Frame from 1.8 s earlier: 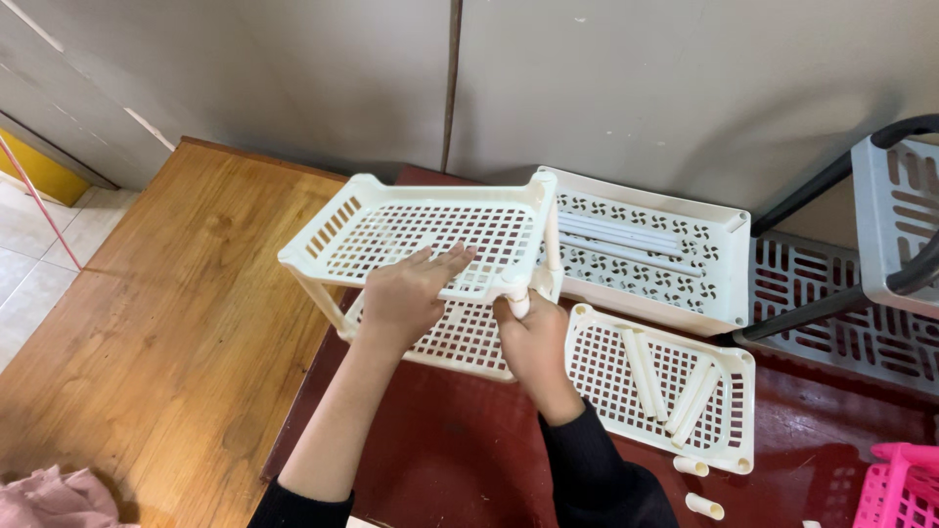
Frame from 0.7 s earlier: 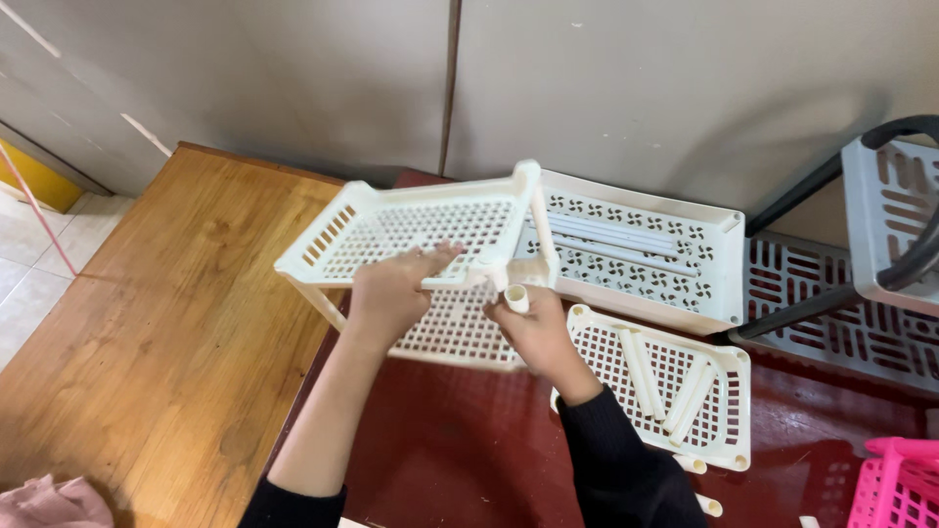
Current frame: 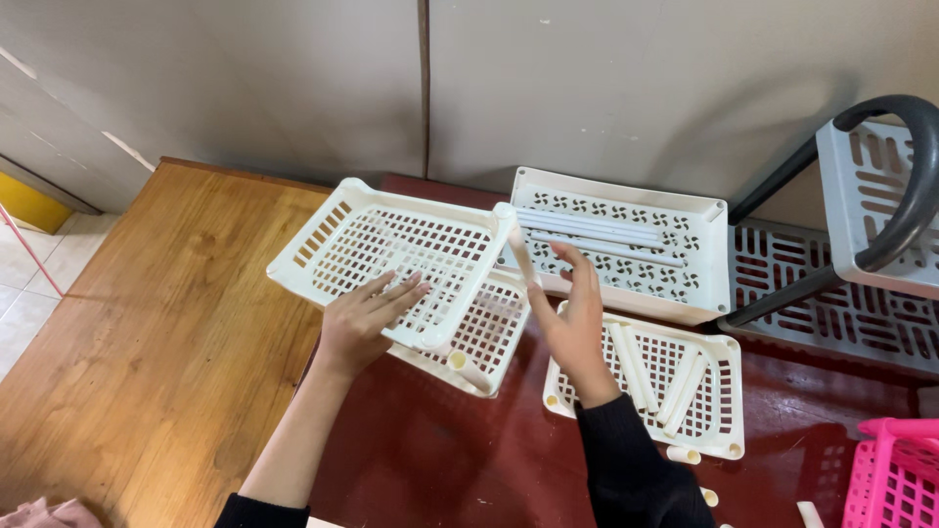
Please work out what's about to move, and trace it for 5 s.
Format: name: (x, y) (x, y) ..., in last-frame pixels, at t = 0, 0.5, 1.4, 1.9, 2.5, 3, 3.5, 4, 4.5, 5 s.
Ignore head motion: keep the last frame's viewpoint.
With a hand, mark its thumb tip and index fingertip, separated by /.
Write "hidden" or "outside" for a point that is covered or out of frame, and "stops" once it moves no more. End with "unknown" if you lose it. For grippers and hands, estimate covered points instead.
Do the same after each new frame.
white lattice basket tray: (393, 264) (410, 265) (398, 269) (386, 269) (395, 267) (399, 269) (396, 269) (368, 258) (383, 238) (431, 213)
white lattice tray with four posts: (462, 326) (460, 339) (434, 361) (423, 360) (423, 355) (419, 358) (416, 358) (407, 349) (427, 337) (458, 313)
left hand: (394, 302)/(425, 284) (380, 297)/(398, 270) (488, 302)/(452, 287) (464, 278)/(427, 288) (459, 285)/(420, 288) (465, 284)/(418, 294) (462, 289)/(414, 299) (441, 281)/(391, 292) (479, 261)/(418, 280) (486, 284)/(424, 268)
right hand: (528, 289)/(543, 256) (481, 301)/(478, 296) (461, 319)/(464, 324) (446, 304)/(453, 308) (437, 329)/(440, 343) (439, 319)/(438, 337) (436, 315)/(440, 333) (424, 309)/(428, 308) (452, 292)/(453, 303) (456, 310)/(450, 314)

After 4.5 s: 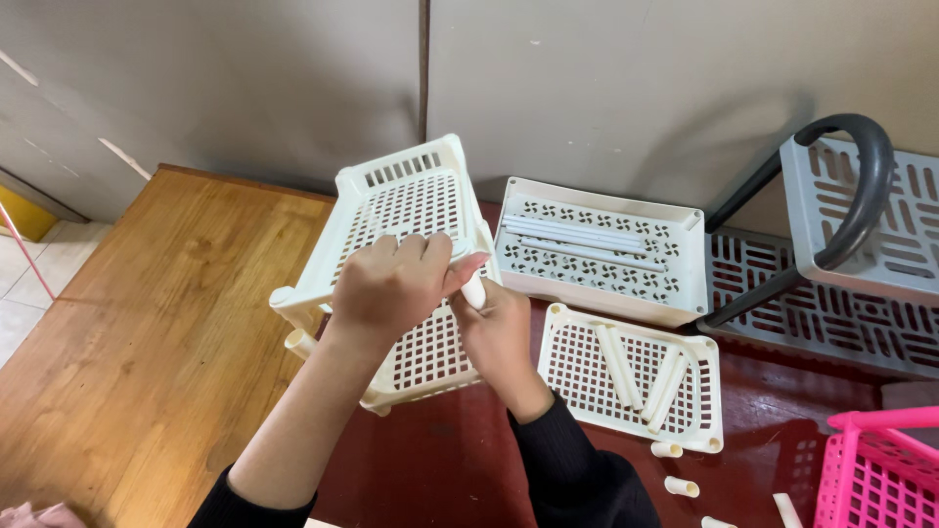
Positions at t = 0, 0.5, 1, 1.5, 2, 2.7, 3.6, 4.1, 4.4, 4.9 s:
white lattice basket tray: (393, 232) (439, 208) (422, 226) (433, 212) (460, 181) (459, 172) (461, 164) (468, 158) (425, 172) (454, 193)
white lattice tray with four posts: (430, 330) (460, 306) (441, 331) (465, 322) (509, 270) (515, 254) (528, 243) (529, 238) (510, 257) (492, 275)
left hand: (483, 254)/(425, 272) (490, 274)/(432, 260) (430, 286)/(418, 241) (433, 287)/(467, 227) (454, 273)/(463, 252) (472, 271)/(496, 226) (463, 272)/(481, 221) (458, 270)/(483, 229) (409, 266)/(417, 237) (390, 269)/(422, 251)
right hand: (454, 287)/(455, 298) (458, 303)/(452, 308) (456, 306)/(460, 323) (463, 309)/(461, 324) (491, 275)/(502, 275) (481, 279)/(489, 278) (501, 257)/(515, 260) (468, 305)/(476, 304) (515, 264)/(526, 279) (591, 247)/(662, 201)

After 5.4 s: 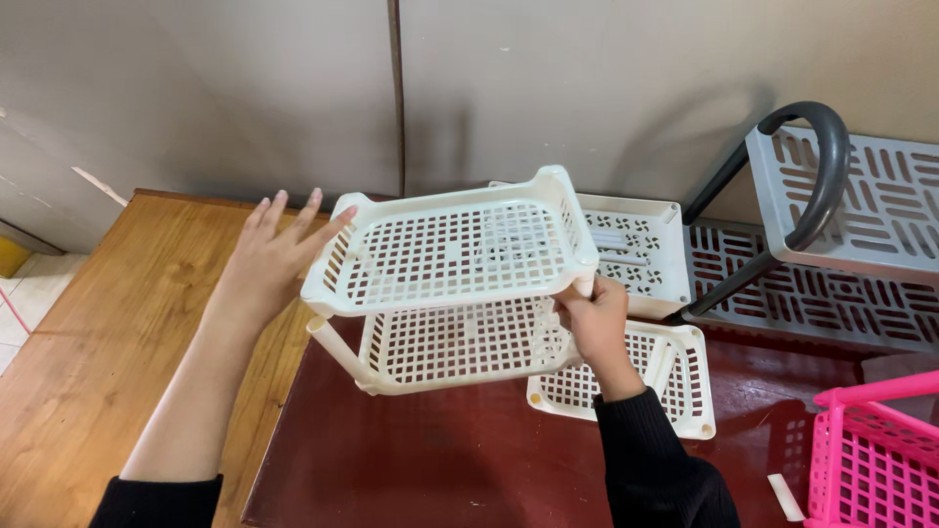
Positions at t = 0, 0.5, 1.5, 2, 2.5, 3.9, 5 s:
white lattice basket tray: (452, 249) (433, 263) (409, 260) (422, 247) (420, 239) (418, 257) (448, 259)
white lattice tray with four posts: (469, 326) (456, 351) (452, 349) (449, 333) (443, 341) (447, 320) (434, 336)
left hand: (302, 251)/(347, 210) (473, 344)/(491, 280) (438, 300)/(492, 284) (439, 298)/(512, 282) (444, 295)/(500, 281) (354, 302)/(361, 270) (20, 456)/outside
right hand: (556, 286)/(558, 298) (506, 316)/(503, 320) (493, 310)/(497, 308) (502, 323)/(508, 309) (476, 375)/(497, 364) (415, 363)/(413, 356) (449, 356)/(461, 379)

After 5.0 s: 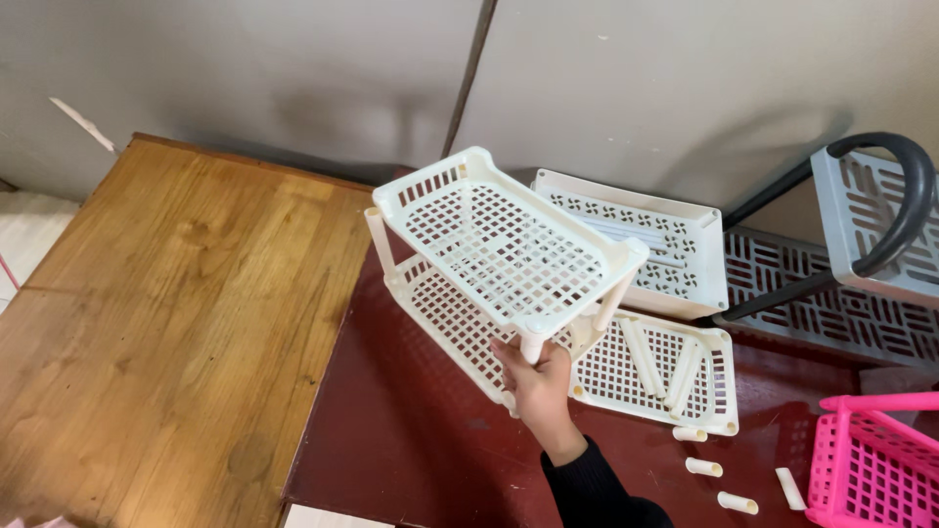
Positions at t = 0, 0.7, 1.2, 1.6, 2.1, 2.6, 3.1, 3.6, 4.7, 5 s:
white lattice basket tray: (499, 246) (495, 256) (481, 254) (444, 257) (420, 250) (425, 202) (438, 213) (436, 202) (431, 209) (445, 206)
white lattice tray with four posts: (481, 323) (477, 334) (462, 329) (453, 331) (488, 297) (500, 254) (508, 261) (498, 268) (483, 292) (488, 288)
left hand: (28, 437)/outside (39, 441)/outside (71, 423)/(6, 424) (291, 366)/(244, 333) (470, 332)/(506, 278) (493, 273)/(504, 230) (487, 285)/(503, 255) (458, 266)/(494, 242) (456, 272)/(498, 240) (466, 272)/(505, 236)
right hand: (496, 343)/(510, 367) (500, 356)/(515, 378) (487, 355)/(504, 377) (460, 360)/(467, 381) (486, 366)/(474, 357) (494, 294)/(503, 281) (482, 345)/(482, 342) (498, 276)/(511, 281) (478, 303)/(477, 298) (485, 297)/(483, 288)

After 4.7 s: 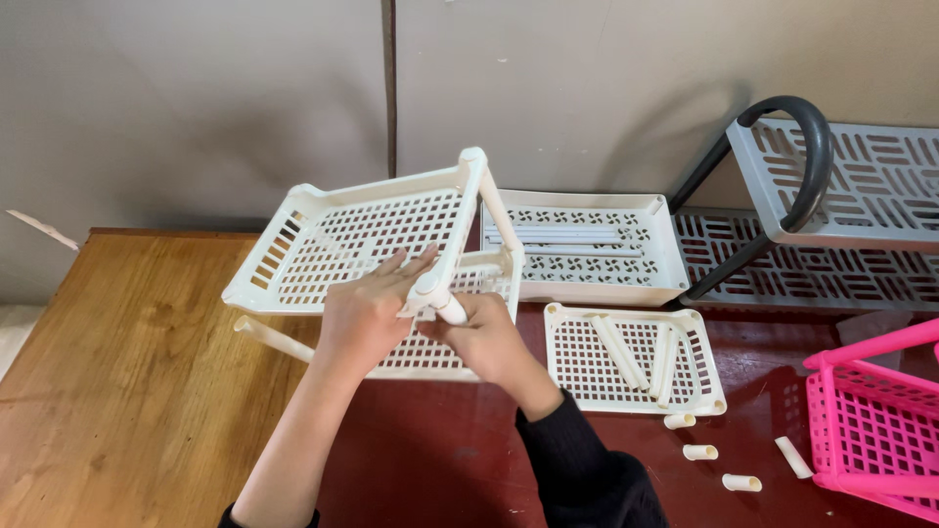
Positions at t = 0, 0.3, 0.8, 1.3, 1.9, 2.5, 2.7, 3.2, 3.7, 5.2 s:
white lattice basket tray: (367, 245) (381, 240) (368, 252) (384, 250) (382, 254) (418, 259) (415, 258) (420, 271) (410, 266) (429, 242)
white lattice tray with four posts: (433, 315) (439, 310) (430, 326) (469, 318) (462, 317) (470, 345) (465, 347) (498, 343) (506, 333) (483, 470)
left hand: (403, 300)/(436, 263) (415, 298)/(444, 258) (421, 300)/(446, 267) (421, 288)/(431, 270) (409, 316)/(430, 293) (333, 294)/(379, 247) (358, 276)/(401, 230) (452, 339)/(481, 271) (451, 345)/(471, 299) (461, 330)/(504, 318)
right hand: (429, 327)/(428, 323) (437, 320)/(434, 312) (442, 326)/(442, 322) (473, 306)/(482, 325) (513, 283)/(561, 238) (497, 289)/(504, 291) (492, 291)/(500, 296) (478, 324)/(498, 323) (478, 338)/(488, 339) (506, 355)/(514, 361)

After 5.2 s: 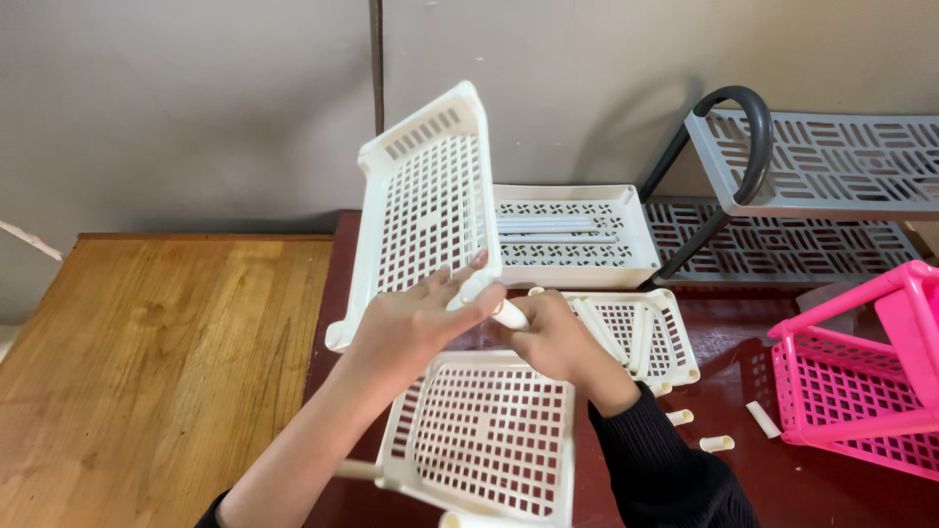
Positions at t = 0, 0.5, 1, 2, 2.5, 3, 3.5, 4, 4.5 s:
white lattice basket tray: (423, 220) (314, 227) (394, 293) (394, 302) stops
white lattice tray with four posts: (481, 431) (549, 357) (589, 340) (519, 323) (483, 315) (469, 313) (474, 314) (485, 312) (483, 316)
left hand: (454, 301)/(494, 282) (349, 290)/(349, 236) (404, 355)/(429, 335) (417, 376)/(413, 355) (418, 374)/(414, 355) (406, 378)/(410, 358) (393, 367)/(404, 348) (470, 391)/(473, 381) (486, 416)/(491, 370)
right hand: (496, 325)/(504, 331) (616, 304)/(633, 339) (686, 311)/(699, 359) (609, 334)/(603, 362) (546, 367)/(543, 388) (504, 389)/(508, 406) (505, 391)/(509, 404) (515, 389)/(524, 399) (516, 392)/(526, 403)

